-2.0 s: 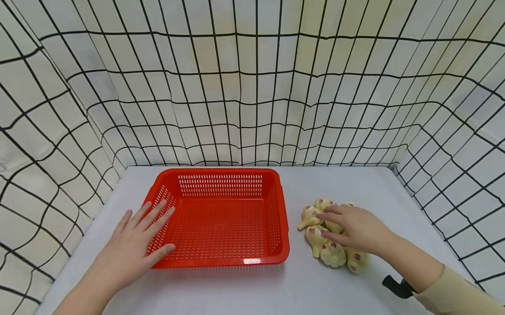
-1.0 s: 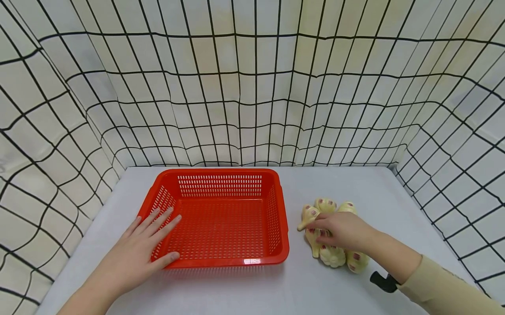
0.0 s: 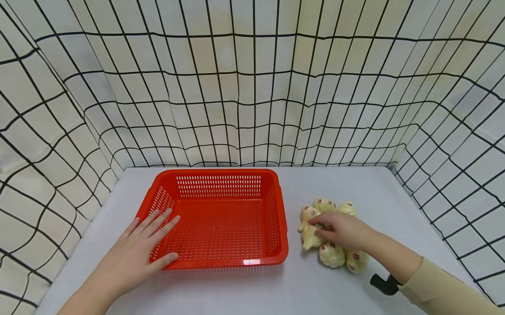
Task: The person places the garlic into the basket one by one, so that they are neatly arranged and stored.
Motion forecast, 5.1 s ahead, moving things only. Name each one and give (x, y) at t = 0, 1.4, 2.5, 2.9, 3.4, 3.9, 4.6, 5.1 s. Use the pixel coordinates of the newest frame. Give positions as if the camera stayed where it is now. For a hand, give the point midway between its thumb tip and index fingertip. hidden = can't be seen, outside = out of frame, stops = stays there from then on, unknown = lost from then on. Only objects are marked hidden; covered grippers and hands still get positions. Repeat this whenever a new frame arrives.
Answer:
cream garlic bulb: (312, 235) (317, 231) (315, 232) (314, 230) (312, 221) (300, 207) (271, 191) (256, 188)
right hand: (302, 228) (309, 227) (308, 235) (308, 228) (307, 214) (292, 199) (263, 180) (247, 179)

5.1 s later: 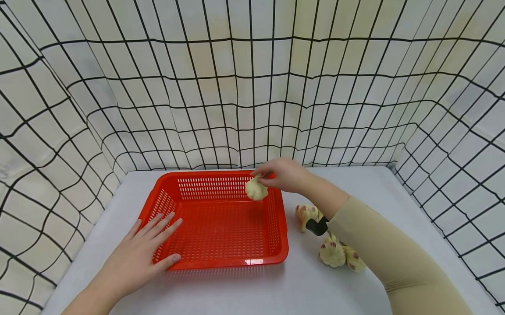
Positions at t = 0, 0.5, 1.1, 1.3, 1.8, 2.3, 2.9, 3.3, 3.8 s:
cream garlic bulb: (256, 189) (255, 200) stops
right hand: (247, 180) (243, 192) (245, 195) (246, 194) (242, 197) (241, 190) (258, 187) (280, 198) (295, 209)

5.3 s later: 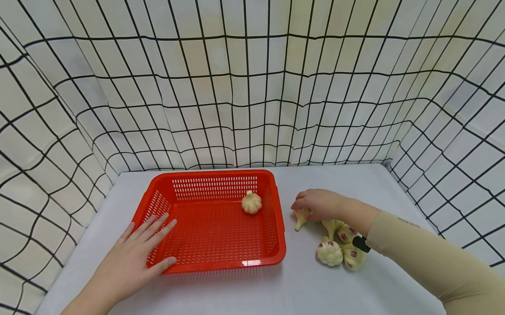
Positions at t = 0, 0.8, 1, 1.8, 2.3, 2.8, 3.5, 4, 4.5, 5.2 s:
cream garlic bulb: (301, 215) (298, 218) (299, 218) (301, 213) (301, 213) (301, 214) (302, 214) (301, 205) (295, 189) (273, 187)
right hand: (290, 216) (287, 218) (289, 216) (293, 210) (290, 208) (289, 212) (289, 211) (288, 199) (285, 182) (267, 178)

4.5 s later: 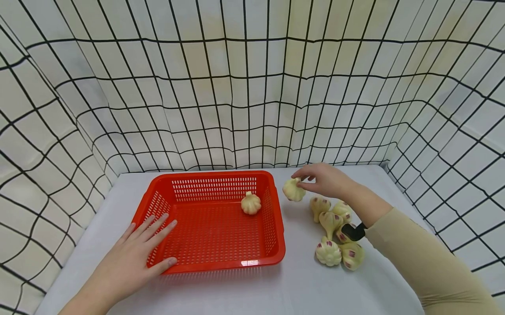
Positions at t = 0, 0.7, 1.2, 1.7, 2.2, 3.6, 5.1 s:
cream garlic bulb: (294, 189) (272, 187) (255, 198) (251, 209) (253, 219) (253, 223) (253, 223)
right hand: (284, 183) (266, 179) (249, 189) (241, 202) (240, 213) (241, 210) (308, 226)

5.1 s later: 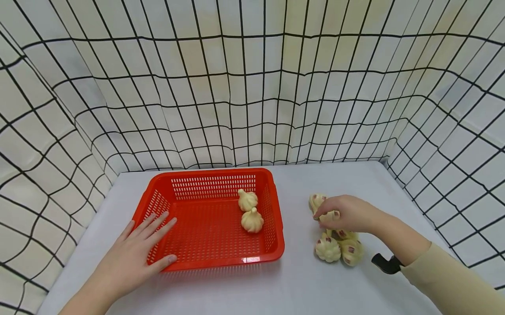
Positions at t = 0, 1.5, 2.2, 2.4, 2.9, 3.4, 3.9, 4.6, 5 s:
cream garlic bulb: (327, 249) (319, 242) (308, 237) (308, 237) (308, 238) (307, 239) (307, 239) (311, 237) (312, 236)
right hand: (307, 223) (307, 241) (299, 237) (300, 236) (297, 237) (292, 240) (290, 241) (295, 240) (298, 236)

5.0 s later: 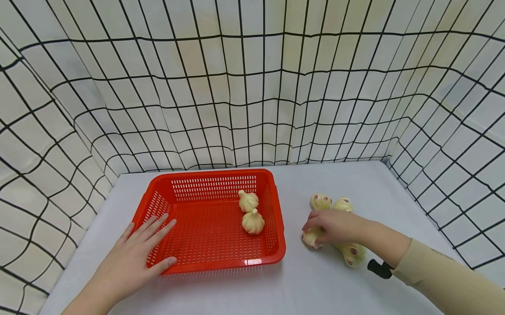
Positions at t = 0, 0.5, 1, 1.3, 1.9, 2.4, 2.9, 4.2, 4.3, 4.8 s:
cream garlic bulb: (313, 237) (315, 237) (316, 236) (317, 235) (316, 232) (313, 216) (300, 205) (258, 239) (259, 241) (255, 245)
right hand: (299, 238) (304, 230) (308, 227) (307, 228) (303, 224) (300, 208) (288, 196) (246, 230) (245, 232) (246, 239)

